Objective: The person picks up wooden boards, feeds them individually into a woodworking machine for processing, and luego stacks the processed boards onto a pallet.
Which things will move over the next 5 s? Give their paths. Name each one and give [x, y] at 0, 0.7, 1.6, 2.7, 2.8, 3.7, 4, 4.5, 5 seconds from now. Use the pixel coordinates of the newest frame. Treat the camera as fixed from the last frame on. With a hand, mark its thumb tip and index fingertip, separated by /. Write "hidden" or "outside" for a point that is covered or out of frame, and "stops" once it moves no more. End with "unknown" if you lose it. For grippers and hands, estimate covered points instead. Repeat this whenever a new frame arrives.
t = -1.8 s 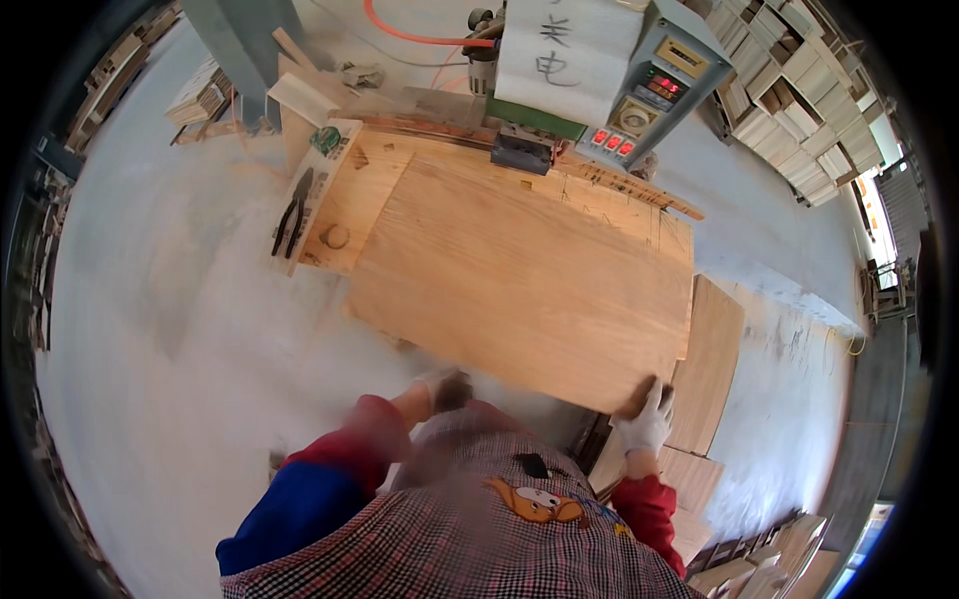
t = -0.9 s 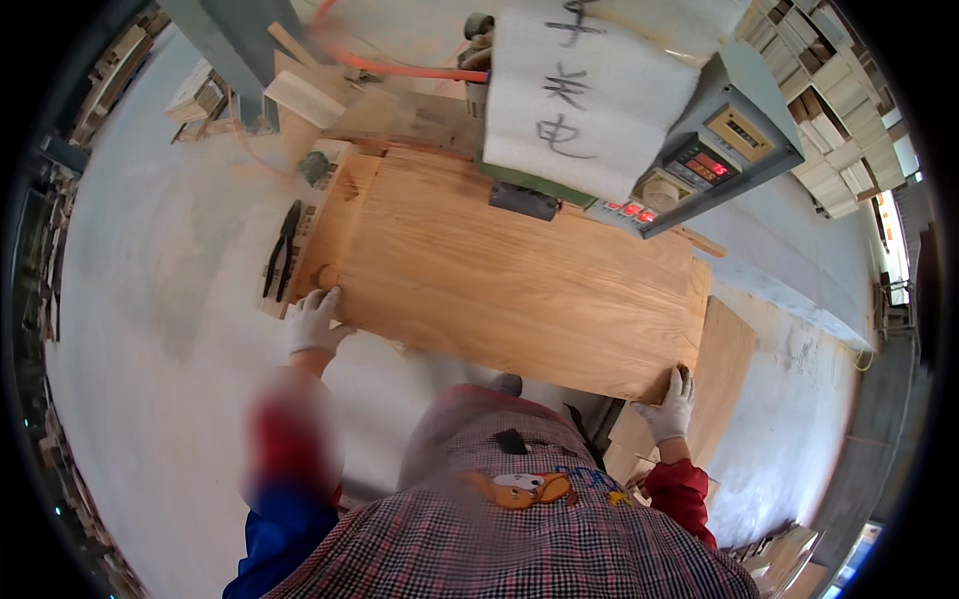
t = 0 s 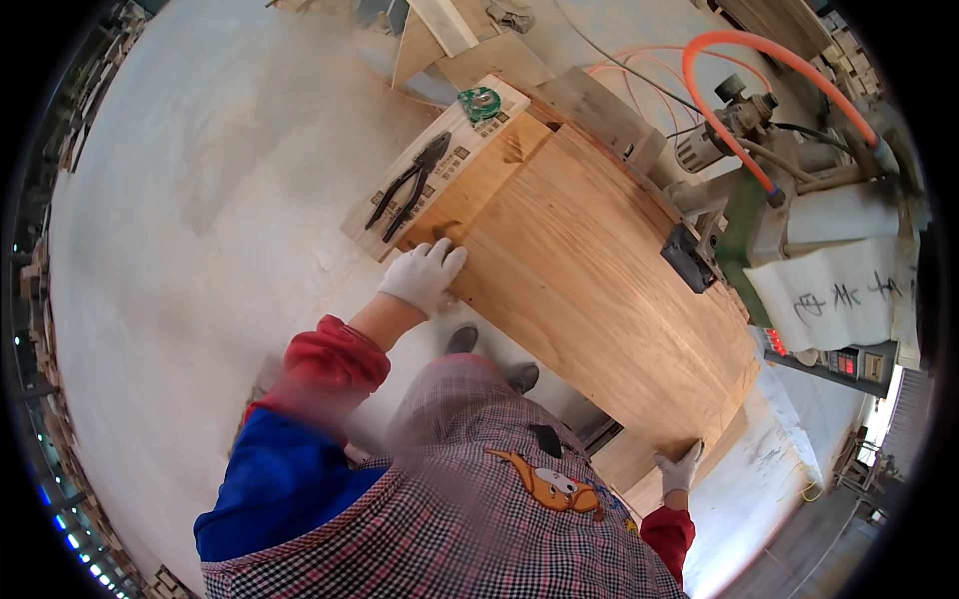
light wooden board: [607, 285] [601, 284] [602, 278] [606, 293] [608, 299] [620, 299] [620, 298] [622, 302] [622, 308]
left hand: [449, 301]/[463, 251] [439, 282]/[469, 237] [436, 281]/[466, 236] [414, 256]/[451, 220] [415, 260]/[448, 219] [425, 257]/[447, 217] stops
right hand: [656, 459]/[701, 437] [653, 458]/[698, 435] [652, 455]/[696, 434] [644, 446]/[692, 428] [642, 447]/[691, 429] [636, 443]/[687, 428] stops

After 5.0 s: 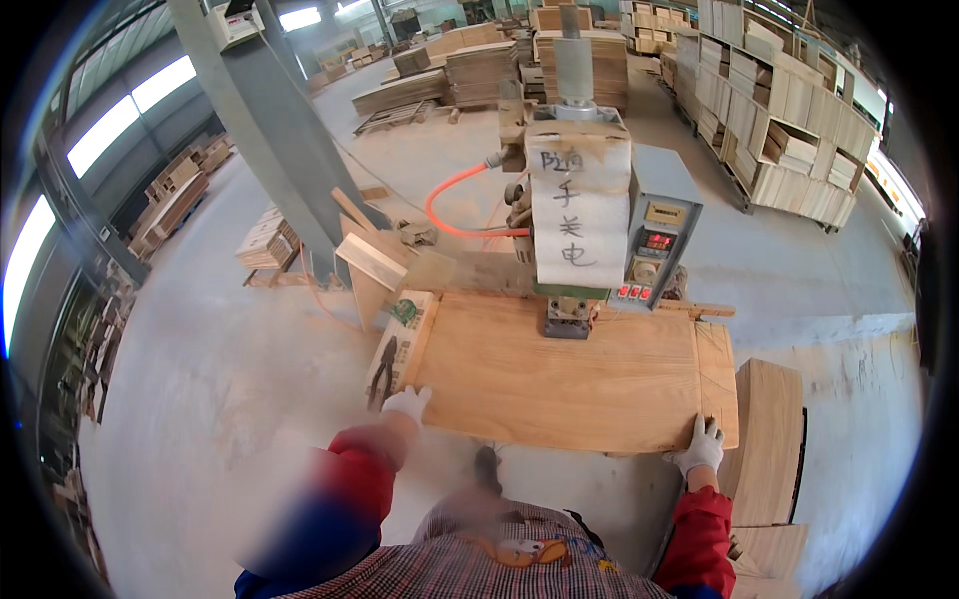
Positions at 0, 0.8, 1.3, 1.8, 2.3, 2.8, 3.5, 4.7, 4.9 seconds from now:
light wooden board: [557, 374] [565, 379] [606, 434] [667, 505] [677, 598] outside outside stops
light wooden board: [767, 442] [767, 442] [767, 442] [767, 442] [767, 442] [767, 442] [770, 446] [750, 488] [710, 483]
left hand: [418, 418]/[422, 392] [417, 422]/[419, 384] [457, 437]/[462, 435] [526, 488]/[535, 474] [613, 547]/[621, 537] [664, 576]/[673, 558] [698, 504]/[691, 500] [667, 512]/[655, 511] [625, 512]/[612, 511]
right hand: [668, 462]/[705, 415] [650, 465]/[692, 444] [556, 528]/[550, 520] [607, 598]/[600, 593] outside outside [762, 518]/[774, 523] [722, 590]/[712, 597] [700, 582]/[689, 591]

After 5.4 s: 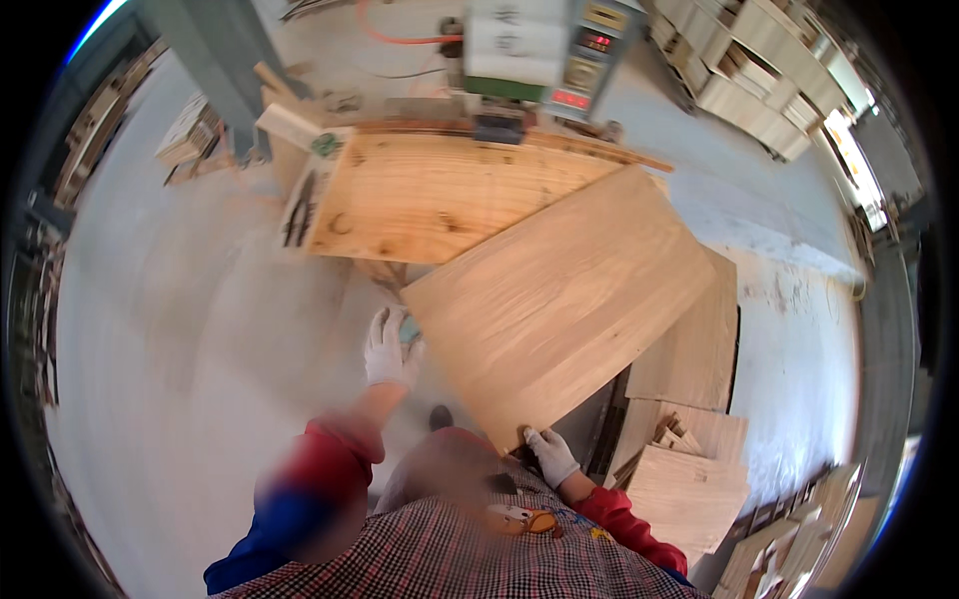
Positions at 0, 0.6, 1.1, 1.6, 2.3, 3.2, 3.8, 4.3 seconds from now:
light wooden board: [557, 299] [505, 223] [507, 225] [493, 200] [470, 202] stops
left hand: [417, 346]/[397, 314] [373, 363]/[346, 327] [380, 312]/[370, 263] [366, 278]/[361, 240] [361, 272]/[360, 227] [363, 270]/[362, 228] stops
right hand: [527, 428]/[520, 432] [491, 347]/[489, 344] [646, 318]/[679, 272] [637, 316]/[670, 269] [639, 315]/[668, 269] [648, 316]/[675, 272] [657, 319]/[682, 281] [660, 321]/[682, 280]

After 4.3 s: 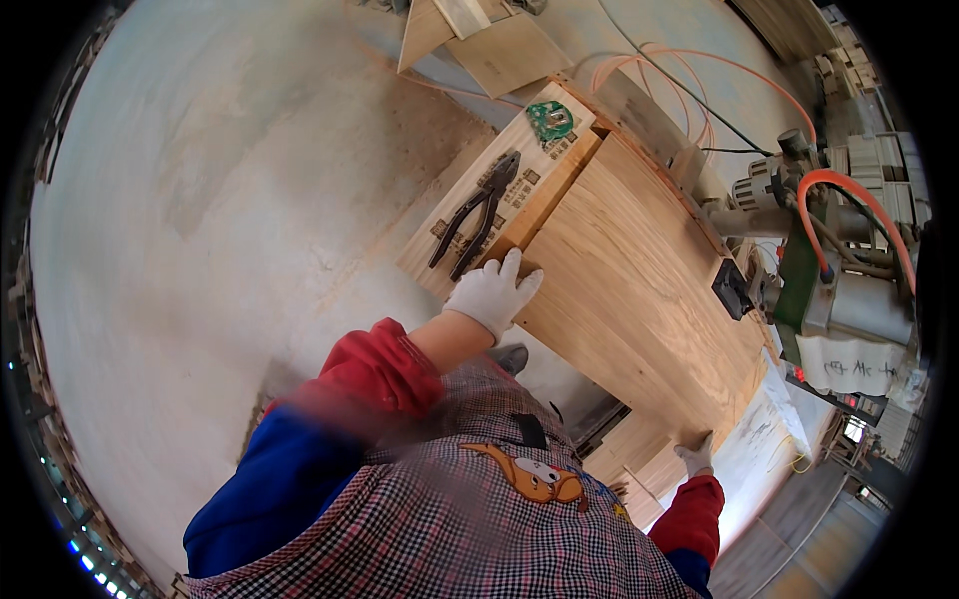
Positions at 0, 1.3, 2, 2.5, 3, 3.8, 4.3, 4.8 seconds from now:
light wooden board: [641, 292] [643, 310] [672, 350] [674, 335] [668, 320] [666, 320] [668, 322] [671, 331]
left hand: [507, 309]/[536, 274] [491, 312]/[526, 257] [475, 286]/[510, 232] [475, 290]/[506, 242] [479, 290]/[500, 250] [480, 290]/[502, 249] [483, 287]/[505, 248] [482, 274]/[508, 244]
right hand: [676, 448]/[711, 428] [671, 442]/[709, 424] [670, 434]/[709, 419] stops

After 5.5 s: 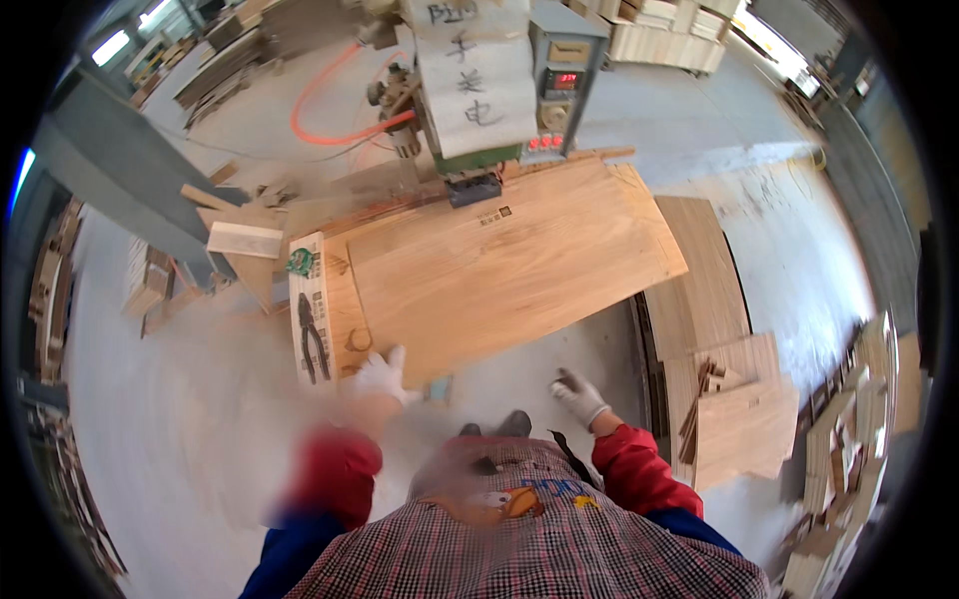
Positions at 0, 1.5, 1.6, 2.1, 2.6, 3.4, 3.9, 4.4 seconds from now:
light wooden board: [506, 270] [700, 450] [700, 447] [740, 423] [755, 415] stops
wooden board with wavy grain: [700, 282] [700, 282] [700, 282] [700, 282] [694, 263] [720, 262] [757, 256] [663, 335]
left hand: [413, 395]/[393, 349] [668, 426]/[674, 402] [675, 425]/[679, 403] [671, 368]/[665, 357] [665, 318]/[655, 320] [654, 287]/[643, 293] [729, 266]/[727, 273] [642, 305]/[650, 307]
right hand: [562, 376]/[563, 365] [666, 519]/[656, 518] [672, 516]/[665, 517] [710, 444]/[719, 443] [724, 326]/[736, 329] [756, 330]/[757, 347] [818, 410]/[829, 407] [769, 398]/[784, 376]

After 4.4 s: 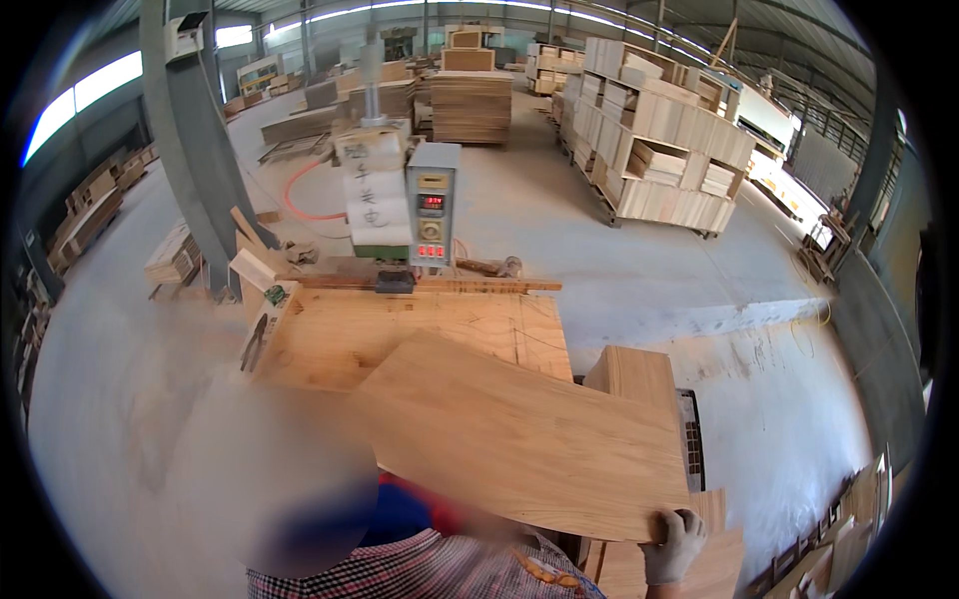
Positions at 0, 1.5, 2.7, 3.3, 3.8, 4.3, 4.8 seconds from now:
wooden board with wavy grain: [517, 442] [417, 346] [412, 347] [409, 350] [403, 347] stops
left hand: [515, 417]/[526, 423] [301, 406]/[287, 377] [307, 408]/[296, 375] [310, 405]/[298, 375] [301, 396]/[294, 364] stops
right hand: [646, 540]/[667, 517] [543, 426]/[572, 376] [542, 428]/[576, 383] [549, 427]/[581, 380] stops

